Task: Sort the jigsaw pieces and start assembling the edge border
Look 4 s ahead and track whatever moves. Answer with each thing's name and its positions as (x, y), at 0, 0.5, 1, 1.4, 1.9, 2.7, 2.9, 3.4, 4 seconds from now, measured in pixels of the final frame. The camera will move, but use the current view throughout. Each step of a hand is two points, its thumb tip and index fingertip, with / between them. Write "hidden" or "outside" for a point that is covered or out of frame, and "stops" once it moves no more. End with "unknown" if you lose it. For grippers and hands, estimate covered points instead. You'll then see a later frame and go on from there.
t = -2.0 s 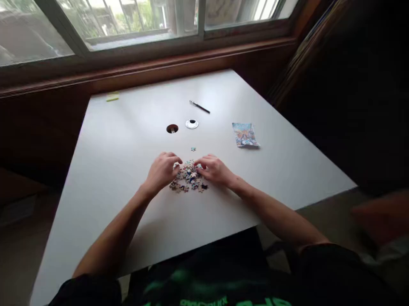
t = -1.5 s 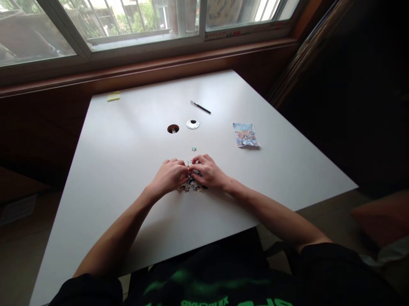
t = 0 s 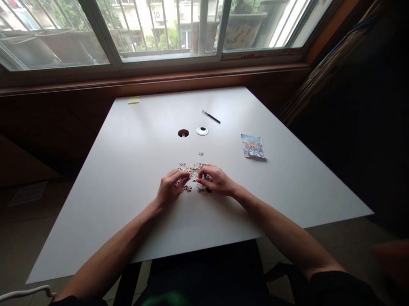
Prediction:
left hand: (189, 178)/(190, 177) (186, 178)/(188, 173) (173, 167)/(174, 164) (177, 173)/(182, 169) (190, 187)/(188, 164) (177, 167)/(179, 163) (176, 168)/(179, 161) (174, 170)/(178, 160) (176, 172)/(182, 163)
right hand: (198, 181)/(200, 181) (202, 182)/(197, 170) (204, 168)/(205, 167) (208, 168)/(206, 165) (206, 182)/(200, 168) (200, 166)/(199, 164) (200, 168)/(199, 165) (203, 170)/(197, 164) (207, 175)/(198, 166)

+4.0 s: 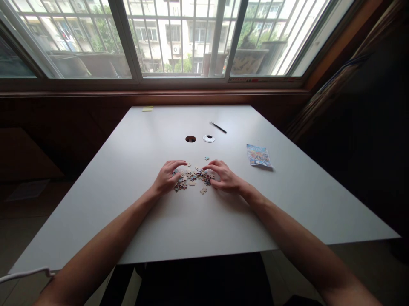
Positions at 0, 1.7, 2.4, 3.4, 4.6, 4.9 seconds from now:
pile of jigsaw pieces: (193, 179) (190, 179) (197, 173) (189, 173) (190, 165) (166, 161)
colorful puzzle picture sheet: (259, 156) (259, 156) (252, 152) (227, 154) stops
left hand: (181, 173)/(188, 165) (193, 188)/(195, 175) (191, 166)/(194, 166) (189, 162)/(187, 157) (202, 174)/(204, 166) (175, 170)/(179, 163)
right hand: (212, 180)/(203, 170) (182, 174)/(180, 169) (252, 158)/(246, 147) (231, 157)/(228, 156) (233, 156)/(231, 154) (234, 155)/(232, 154)

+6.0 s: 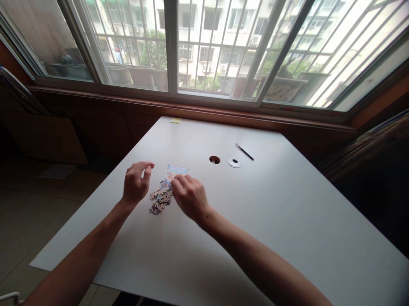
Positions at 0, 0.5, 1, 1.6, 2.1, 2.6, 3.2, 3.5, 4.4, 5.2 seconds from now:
colorful puzzle picture sheet: (176, 176) (170, 182) (177, 182) (177, 182) (177, 182) (179, 184) (217, 164) (257, 190) (262, 184) (260, 187)
left hand: (149, 167)/(154, 167) (164, 178)/(168, 176) (191, 197)/(193, 188) (229, 230)/(225, 199) (232, 231)/(225, 199) (183, 202)/(183, 194) (216, 179)/(217, 174) (266, 207)/(262, 202) (271, 192)/(267, 175) (176, 194)/(179, 178)
right hand: (176, 185)/(175, 188) (157, 204)/(162, 189) (252, 221)/(249, 209) (239, 222)/(245, 199) (239, 222)/(244, 199) (260, 216)/(258, 199) (267, 217)/(263, 204) (273, 211)/(271, 200) (272, 210)/(272, 199) (259, 213)/(258, 201)

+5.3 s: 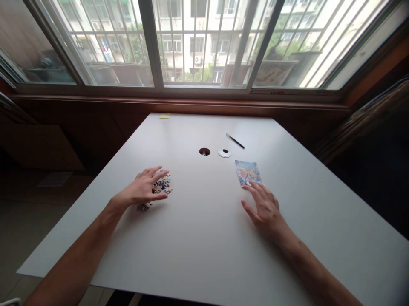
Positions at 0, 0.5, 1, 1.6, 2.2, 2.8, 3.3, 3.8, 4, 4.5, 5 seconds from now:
dark jigsaw piece: hidden hidden hidden (158, 170) (158, 170) (158, 170) (158, 171) (157, 172) (161, 172) (174, 194) (184, 205)
left hand: (166, 195)/(169, 173) (167, 185)/(169, 179) (162, 176)/(163, 174) (159, 172)/(157, 168) (160, 171)/(157, 168) (160, 171)/(157, 169) (159, 173)/(158, 171) (160, 172)/(159, 170) (161, 176)/(162, 169) (175, 201)/(176, 192) (177, 201)/(179, 200)

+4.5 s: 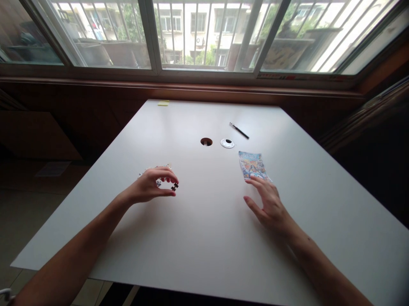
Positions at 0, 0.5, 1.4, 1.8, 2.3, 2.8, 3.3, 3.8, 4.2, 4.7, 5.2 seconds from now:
dark jigsaw piece: (174, 187) (186, 198) stops
orange and blue jigsaw piece: hidden hidden hidden (164, 170) (176, 182) (184, 191) stops
reddish jigsaw piece: hidden hidden hidden hidden hidden hidden hidden hidden (161, 170) (164, 165) (169, 174)
left hand: (176, 194)/(177, 185) (177, 194)/(180, 193) (166, 178)/(168, 176) (166, 172)/(166, 166) (174, 184)/(172, 179) (171, 178)/(172, 177) (167, 174)/(169, 173) (166, 174)/(167, 174) (164, 171)/(166, 171) (165, 166)/(164, 161) (170, 175)/(170, 172)
right hand: (248, 196)/(247, 181) (247, 197)/(245, 182) (247, 198)/(244, 182) (246, 197)/(245, 182) (247, 197)/(245, 182) (246, 198)/(243, 189) (237, 212)/(239, 215) stops

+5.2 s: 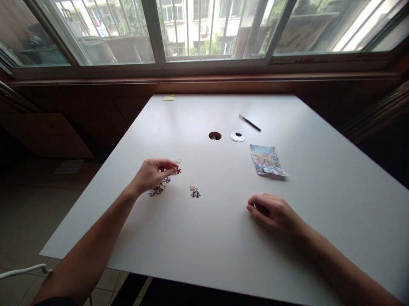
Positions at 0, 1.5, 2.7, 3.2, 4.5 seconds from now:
reddish jigsaw piece: (178, 171) (191, 197) stops
teal jigsaw piece: hidden (176, 171) (186, 173) (202, 191) (247, 177)
left hand: (179, 171)/(179, 168) (174, 173)/(176, 172) (186, 175)/(188, 167) (198, 196)/(199, 185) (178, 170)/(177, 169)
right hand: (250, 208)/(251, 211) (207, 197)/(197, 187) (208, 196)/(202, 188) (206, 194)/(206, 192) (248, 174)/(251, 176)

